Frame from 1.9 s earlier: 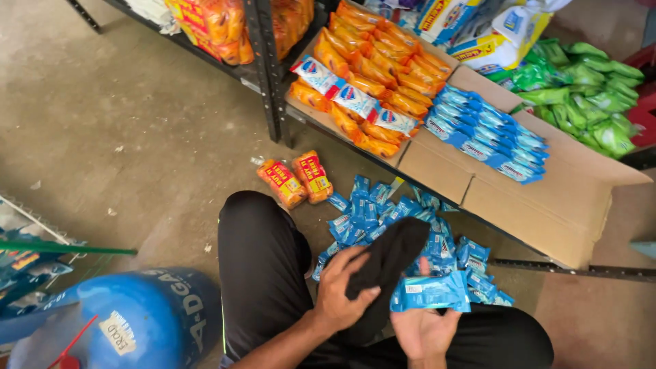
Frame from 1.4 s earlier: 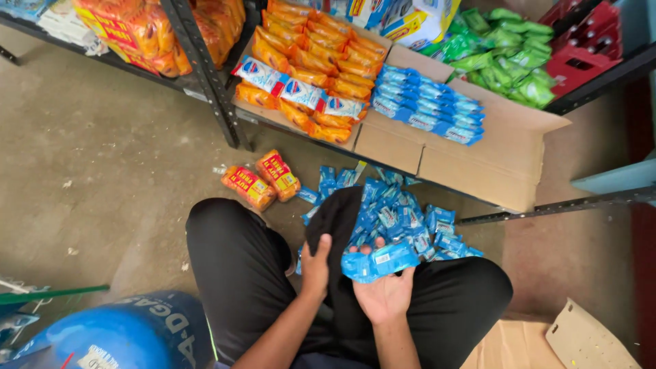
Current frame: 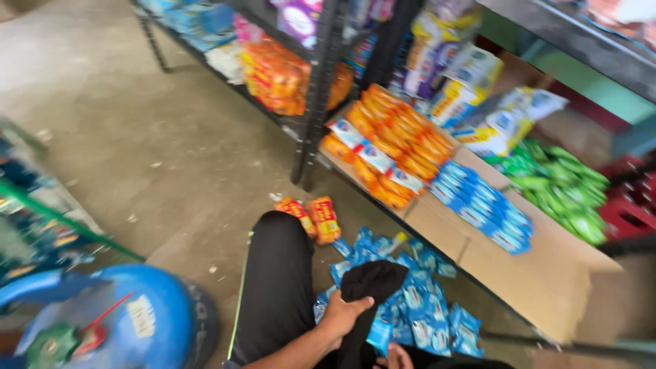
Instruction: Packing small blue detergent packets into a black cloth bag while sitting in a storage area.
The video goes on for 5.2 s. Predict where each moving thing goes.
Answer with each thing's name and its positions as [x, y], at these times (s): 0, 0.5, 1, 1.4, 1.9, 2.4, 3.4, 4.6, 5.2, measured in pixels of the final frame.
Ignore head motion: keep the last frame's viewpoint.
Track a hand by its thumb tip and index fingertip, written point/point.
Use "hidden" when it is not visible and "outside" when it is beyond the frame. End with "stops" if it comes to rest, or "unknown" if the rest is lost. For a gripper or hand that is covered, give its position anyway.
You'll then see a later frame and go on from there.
black cloth bag: [367, 292] [359, 291] [368, 293] [408, 292] stops
strip of blue detergent packets: [380, 334] [412, 334] [476, 334] [602, 335] [469, 298] [384, 311] [411, 288] [427, 302] [404, 321]
left hand: [368, 303]/[367, 299] [359, 302]/[357, 297] [372, 318]/[364, 272] [404, 334]/[420, 282] [377, 323]/[379, 326] [388, 320]/[387, 317] [442, 291]/[427, 294] [399, 288]/[399, 278] [389, 332]/[409, 299]

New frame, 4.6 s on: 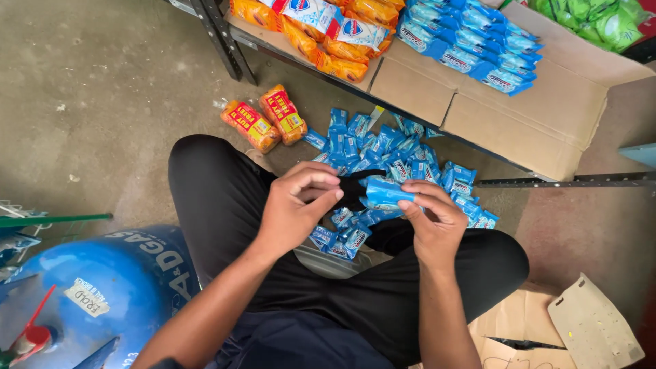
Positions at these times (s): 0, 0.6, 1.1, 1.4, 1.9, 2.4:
strip of blue detergent packets: [387, 195] [359, 229] [363, 238] [349, 256] [350, 262] [381, 228]
left hand: [344, 195]/[341, 182] [346, 242]/[363, 200] [344, 253]/[348, 221] [338, 273]/[348, 243] [343, 280]/[367, 239] [295, 217]/[324, 175]
right hand: [395, 201]/[403, 198] [359, 229]/[365, 226] [374, 244]/[378, 236] [365, 256]/[377, 217] [359, 262]/[357, 227] [438, 262]/[457, 233]

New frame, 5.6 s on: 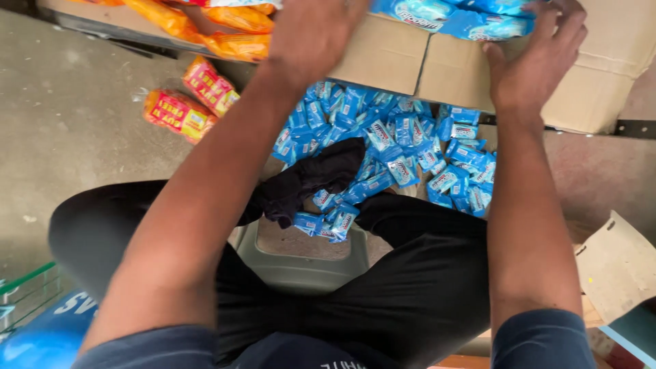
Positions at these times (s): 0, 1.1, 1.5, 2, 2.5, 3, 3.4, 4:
black cloth bag: [308, 179] [305, 182] [303, 175] [313, 182] [259, 197] [151, 181] [232, 152] [189, 146]
left hand: [357, 26]/outside [212, 163]/[218, 143] [219, 155]/[226, 139] [215, 158]/[219, 135] [270, 212]/[275, 177] [154, 105]/[149, 99] [181, 110]/[177, 111] [186, 96]/[179, 92]
right hand: [486, 47]/[528, 7] [312, 194]/[298, 164] [321, 174]/[309, 153] [332, 185]/[327, 171] [295, 171]/[279, 162] [336, 177]/[333, 165] [366, 198]/[363, 192] [333, 242]/[342, 220]

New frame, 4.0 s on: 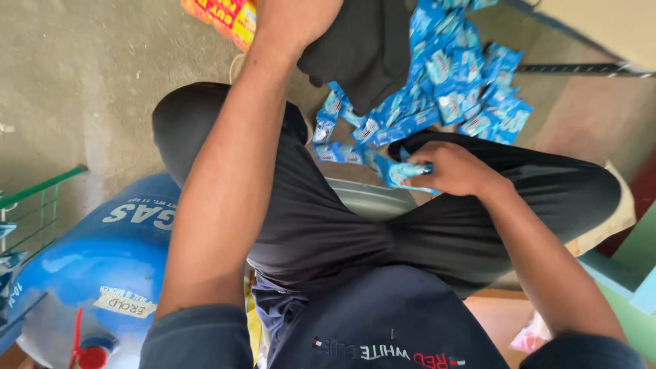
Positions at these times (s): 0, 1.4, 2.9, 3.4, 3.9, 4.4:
black cloth bag: [361, 51] [308, 173] [364, 223] [427, 192] [379, 179] [375, 165]
strip of blue detergent packets: [395, 171] [443, 123] [389, 147] [384, 163] [379, 177] [375, 189]
left hand: outside [320, 78]/[334, 76] [379, 138]/[376, 131] [420, 182]/[418, 153] [389, 158]/[379, 122] [379, 150]/[372, 119]
right hand: [409, 186]/[413, 167] [471, 126]/[461, 113] [404, 154]/[400, 152] [404, 149]/[402, 139] [411, 141]/[378, 151] [396, 152]/[372, 152]

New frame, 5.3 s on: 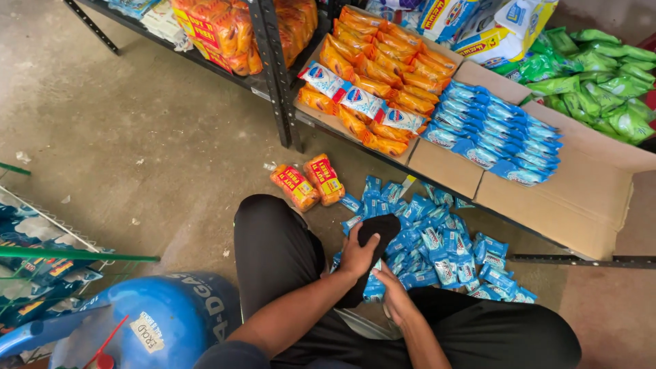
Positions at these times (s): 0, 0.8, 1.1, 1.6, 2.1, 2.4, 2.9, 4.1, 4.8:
black cloth bag: [371, 246] [404, 242] [378, 251] [371, 247] [370, 248] [368, 244] [370, 243] [382, 237] [393, 255]
strip of blue detergent packets: [374, 285] [384, 295] [378, 278] [403, 258] [402, 258] [402, 255] [370, 277] [405, 256] hidden
left hand: [377, 241]/[362, 226] [407, 240]/[391, 212] [383, 239]/[371, 238] [372, 234]/[365, 233] [372, 236]/[363, 233] [354, 217]/[360, 225] [377, 238]/[367, 231] [370, 212]/[376, 217] [422, 280]/[419, 244]
right hand: [377, 272]/[379, 264] [383, 259]/[392, 241] [371, 276]/[375, 263] [418, 252]/[414, 247] [416, 254]/[415, 251] [412, 253]/[413, 248] [373, 267]/[372, 258] [408, 249]/[423, 240] [417, 255]/[423, 250]

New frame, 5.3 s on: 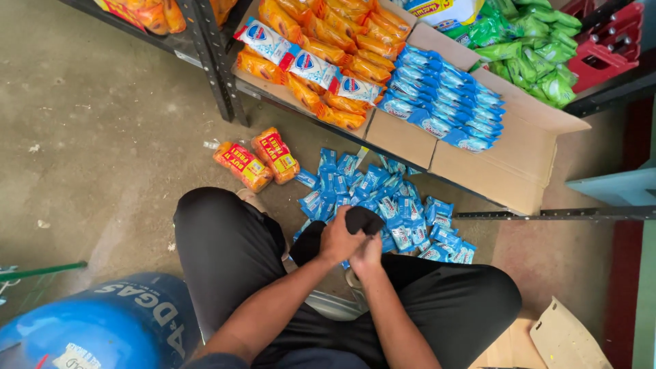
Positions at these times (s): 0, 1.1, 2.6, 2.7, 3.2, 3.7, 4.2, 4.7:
black cloth bag: [343, 228] [309, 195] [340, 219] [334, 205] [336, 216] [319, 192] [335, 203] [349, 229]
strip of blue detergent packets: hidden [350, 237] [355, 235] [367, 222] [368, 221] [377, 224] [382, 219] [368, 218]
left hand: [363, 230]/[353, 209] [313, 182]/[290, 182] [354, 218]/[344, 197] [342, 207]/[325, 188] [351, 216]/[336, 199] [306, 174]/[318, 173] [328, 197]/[331, 196] [366, 247]/[361, 227]
right hand: [368, 226]/[368, 222] [359, 227]/[357, 215] [377, 220]/[363, 218] [384, 217]/[366, 214] [382, 218]/[364, 216] [397, 220]/[385, 215] [394, 219]/[387, 214] [364, 229]/[365, 219]

